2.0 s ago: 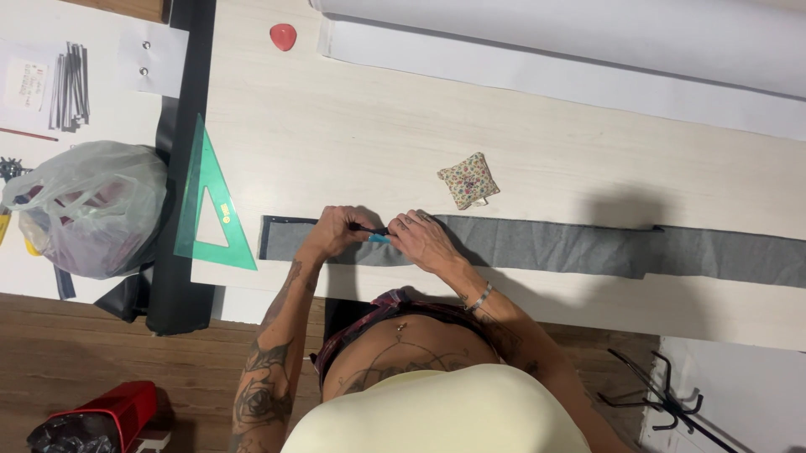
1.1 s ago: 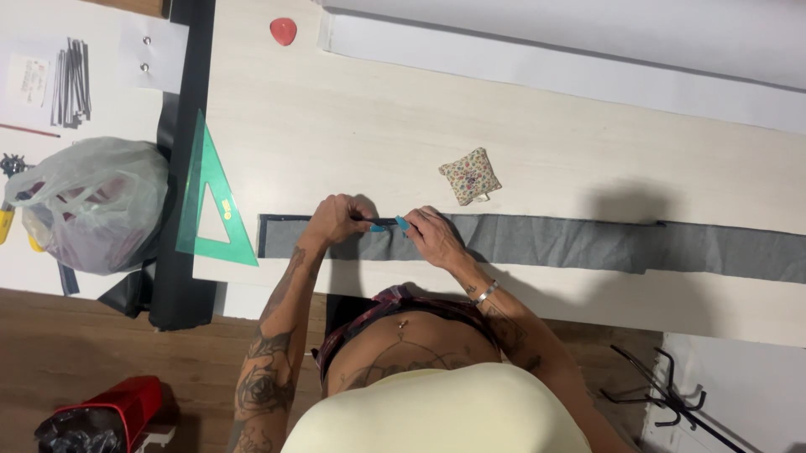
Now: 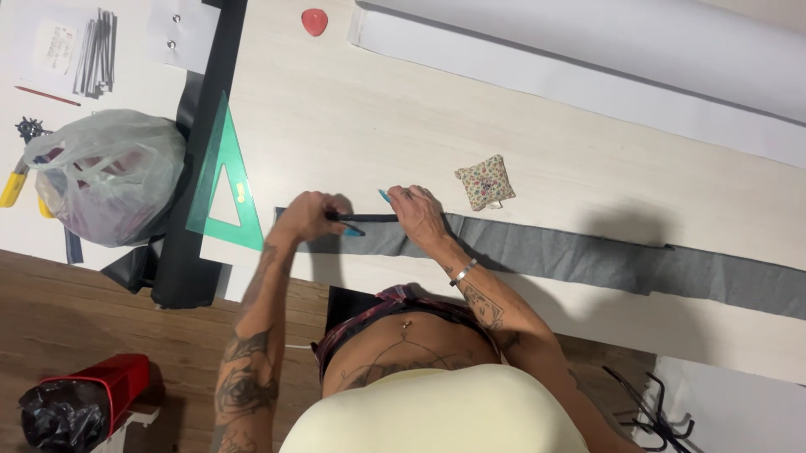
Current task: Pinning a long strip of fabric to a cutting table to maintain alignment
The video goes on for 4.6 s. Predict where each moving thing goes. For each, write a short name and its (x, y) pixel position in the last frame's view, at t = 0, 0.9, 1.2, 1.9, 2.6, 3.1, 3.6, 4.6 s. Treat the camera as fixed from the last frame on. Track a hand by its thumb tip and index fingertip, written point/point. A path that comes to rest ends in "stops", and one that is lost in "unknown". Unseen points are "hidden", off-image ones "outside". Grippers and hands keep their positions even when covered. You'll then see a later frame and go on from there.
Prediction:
left hand: (351, 232)/(350, 219) (380, 220)/(378, 214) (380, 216)/(377, 211) (381, 219)/(379, 213) (379, 220)/(381, 214) (379, 230)/(380, 221) (397, 233)/(401, 228) (324, 227)/(334, 191)
right hand: (391, 197)/(390, 193) (393, 199)/(391, 193) (397, 197)/(396, 192) (402, 224)/(405, 225) (401, 222)/(405, 225) (400, 223)/(403, 228) (409, 223)/(410, 231) (511, 249)/(525, 236)

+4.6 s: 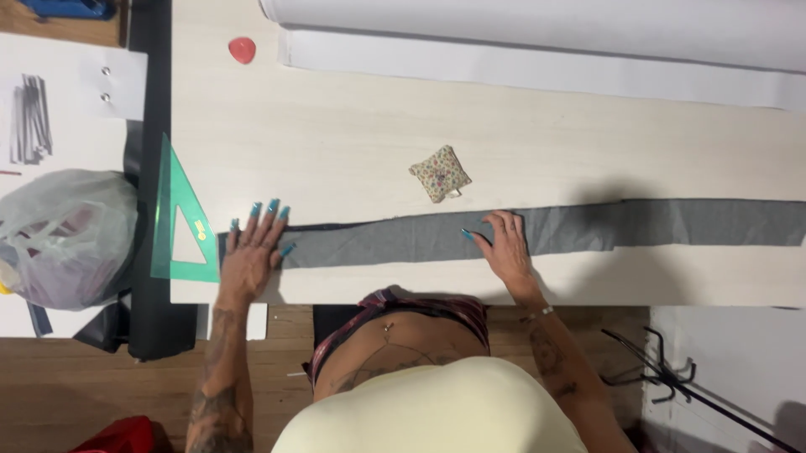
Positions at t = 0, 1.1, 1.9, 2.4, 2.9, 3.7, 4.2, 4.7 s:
left hand: (285, 247)/(289, 210) (362, 238)/(377, 216) (361, 251)/(370, 224) (364, 248)/(373, 229) (374, 234)/(374, 216) (379, 229)/(377, 224) stops
right hand: (474, 235)/(485, 220) (411, 234)/(405, 231) (425, 244)/(405, 234) (424, 245)/(404, 234) (424, 244)/(404, 234) (425, 240)/(403, 228) (417, 251)/(406, 233) (450, 194)/(453, 185)

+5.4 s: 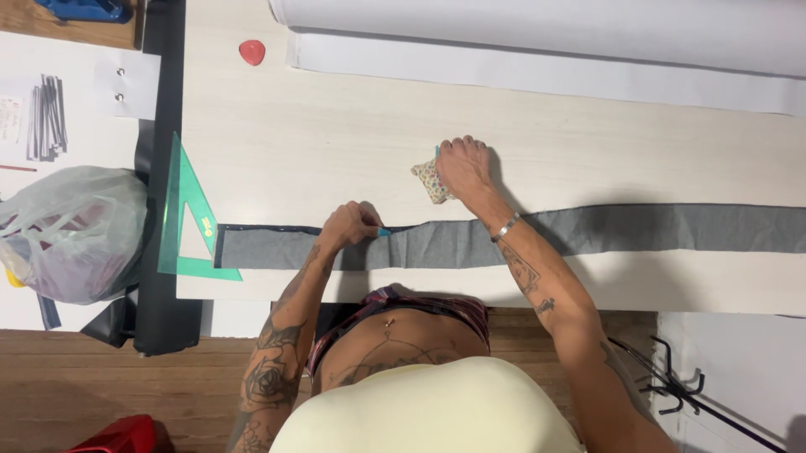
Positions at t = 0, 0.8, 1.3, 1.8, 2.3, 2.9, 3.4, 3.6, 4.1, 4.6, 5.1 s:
floral square pincushion: (440, 175) (440, 187) (438, 187) (435, 160) (438, 150) stops
right hand: (440, 157)/(450, 156) (458, 138)/(465, 142) (442, 164)/(453, 175) (456, 152)/(459, 159) (460, 153)/(463, 151) (400, 227)/(403, 228) (401, 228)/(406, 230) stops

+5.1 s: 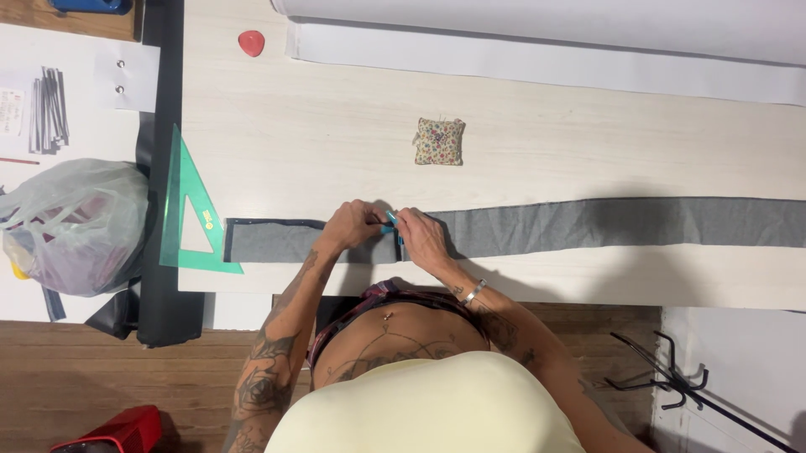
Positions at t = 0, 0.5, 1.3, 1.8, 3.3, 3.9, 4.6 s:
long grey fabric strip: (524, 229) (524, 230) (524, 231) (500, 241) (505, 240) (529, 234) (538, 235)
left hand: (384, 230)/(385, 223) (392, 234)/(391, 239) (385, 232)/(391, 233) (351, 245)/(346, 240) (388, 249)/(402, 225) (407, 241)/(413, 213) (438, 242)/(452, 218)
right hand: (398, 220)/(402, 228) (406, 219)/(407, 228) (408, 229)/(407, 226) (475, 241)/(483, 208) (456, 231)/(455, 206) (465, 223)/(457, 218) (489, 226)/(481, 222)

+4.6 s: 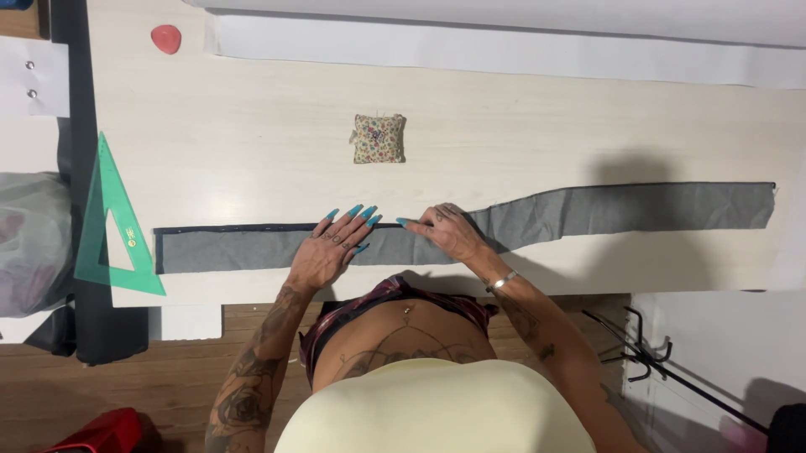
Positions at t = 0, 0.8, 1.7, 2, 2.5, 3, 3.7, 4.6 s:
left hand: (362, 249)/(374, 224) (360, 249)/(372, 226) (377, 234)/(366, 218) stops
right hand: (419, 227)/(412, 223) (423, 233)/(409, 225) (421, 231)/(404, 222) (423, 233)/(407, 226) (425, 231)/(401, 225) (418, 207)/(406, 190) (357, 130)/(356, 126) (400, 222)/(400, 220)

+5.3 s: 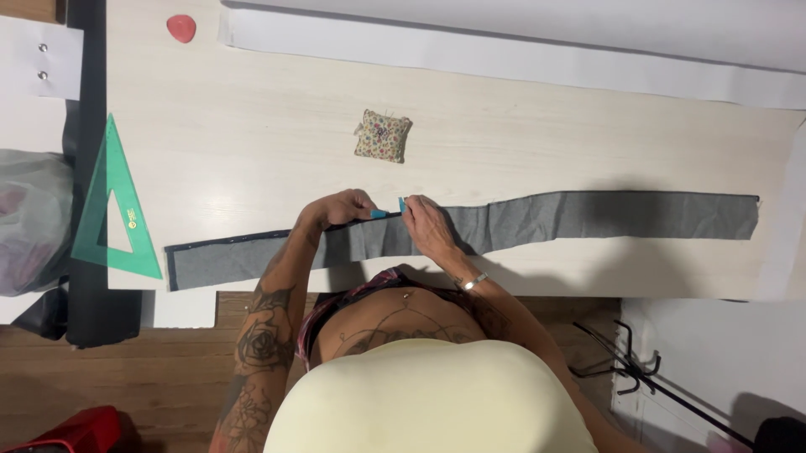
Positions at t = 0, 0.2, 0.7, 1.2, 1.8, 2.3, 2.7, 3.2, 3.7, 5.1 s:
thin metal sewing pin: (398, 211) (399, 212) (397, 212) (395, 214) (395, 214) (396, 215) (402, 227) (409, 238) (415, 248) hidden
left hand: (384, 215)/(378, 223) (385, 219)/(377, 228) (383, 217)/(382, 222) (364, 217)/(361, 221) (360, 219)/(359, 216) (370, 220)/(370, 215) (371, 228)/(370, 221) (336, 235)/(335, 220) (349, 257)/(357, 233) (351, 266)/(353, 234)
right hand: (405, 210)/(407, 210) (406, 210)/(409, 211) (404, 210)/(407, 211) (403, 213)/(406, 216) (402, 214)/(407, 217) (402, 214)/(405, 216) (410, 224)/(412, 221) (408, 247)/(410, 247) (422, 243)/(422, 243) (415, 252)/(416, 248)

